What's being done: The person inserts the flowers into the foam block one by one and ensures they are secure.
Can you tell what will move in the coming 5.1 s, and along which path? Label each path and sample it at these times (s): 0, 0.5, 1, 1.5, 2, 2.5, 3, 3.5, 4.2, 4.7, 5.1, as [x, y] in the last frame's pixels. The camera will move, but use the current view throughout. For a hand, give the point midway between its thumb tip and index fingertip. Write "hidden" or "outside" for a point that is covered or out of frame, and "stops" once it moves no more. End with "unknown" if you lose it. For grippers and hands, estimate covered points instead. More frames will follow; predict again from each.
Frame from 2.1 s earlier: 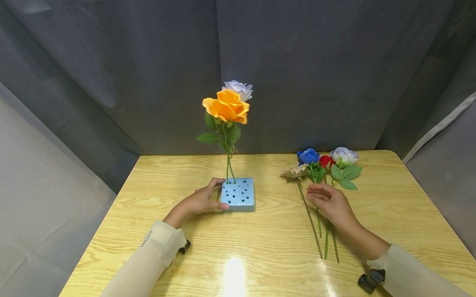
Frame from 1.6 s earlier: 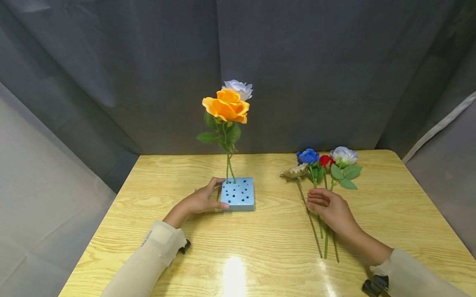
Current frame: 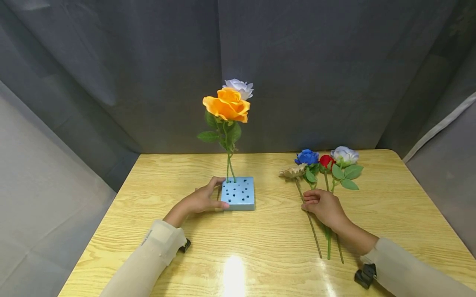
beige daisy flower: [299, 186] [298, 186] [295, 186] [287, 187] [283, 188] [278, 182] [273, 175] [269, 169] [265, 155] [264, 144] [262, 135]
right hand: [307, 200] [307, 199] [304, 194] [298, 198] [292, 200] [284, 195] [278, 192] [272, 189] [267, 179] [266, 170] [264, 162]

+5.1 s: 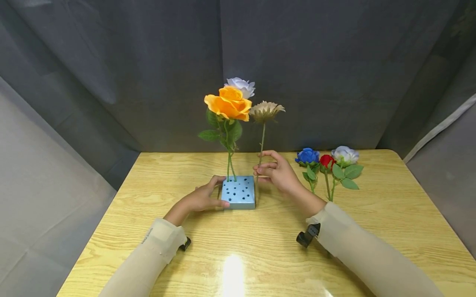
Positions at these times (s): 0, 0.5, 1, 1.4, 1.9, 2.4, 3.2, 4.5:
beige daisy flower: [263, 134] [261, 127] [261, 123] [259, 124] [257, 126] [255, 128] [251, 132] [251, 136]
right hand: [265, 161] [261, 154] [259, 150] [258, 150] [258, 151] [256, 154] [253, 161] [253, 165]

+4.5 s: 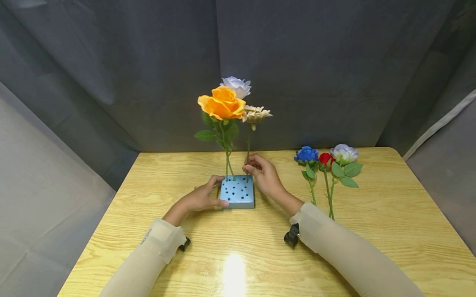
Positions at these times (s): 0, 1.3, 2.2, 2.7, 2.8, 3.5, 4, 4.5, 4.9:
right hand: [252, 164] [250, 171] [251, 173] [251, 172] [251, 171] [254, 169] [262, 167] [273, 168] [283, 171]

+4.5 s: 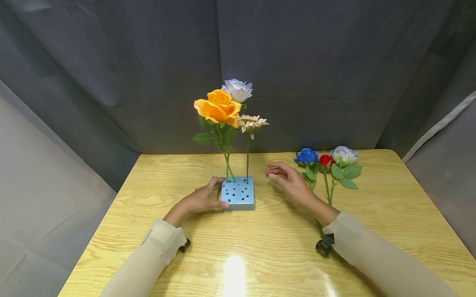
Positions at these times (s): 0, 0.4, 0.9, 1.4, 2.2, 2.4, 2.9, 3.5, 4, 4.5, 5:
right hand: [274, 170] [284, 173] [298, 176] [312, 180] [319, 189] [318, 190] [317, 193] [315, 197] [315, 195] [314, 192] [309, 192]

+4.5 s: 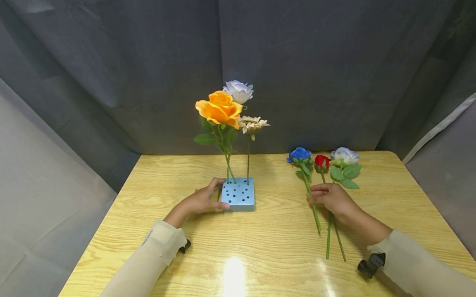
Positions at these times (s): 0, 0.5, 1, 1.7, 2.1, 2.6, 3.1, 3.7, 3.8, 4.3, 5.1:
blue rose: [304, 173] [302, 174] [300, 172] [297, 164] [298, 158] [292, 154] [287, 151] [281, 148] [279, 147] [270, 144] [253, 145]
right hand: [314, 192] [310, 192] [304, 194] [298, 193] [295, 191] [290, 189] [285, 186] [276, 183] [275, 183] [264, 179] [248, 176]

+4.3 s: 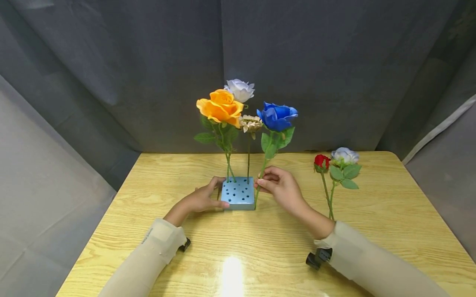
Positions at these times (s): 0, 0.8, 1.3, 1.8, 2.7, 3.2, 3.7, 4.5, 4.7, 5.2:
blue rose: [271, 144] [254, 144] [246, 145] [242, 145] [237, 147] [235, 147] [231, 149] stops
right hand: [264, 179] [248, 175] [241, 172] [238, 171] [236, 175] [235, 176] [234, 179] [236, 183] stops

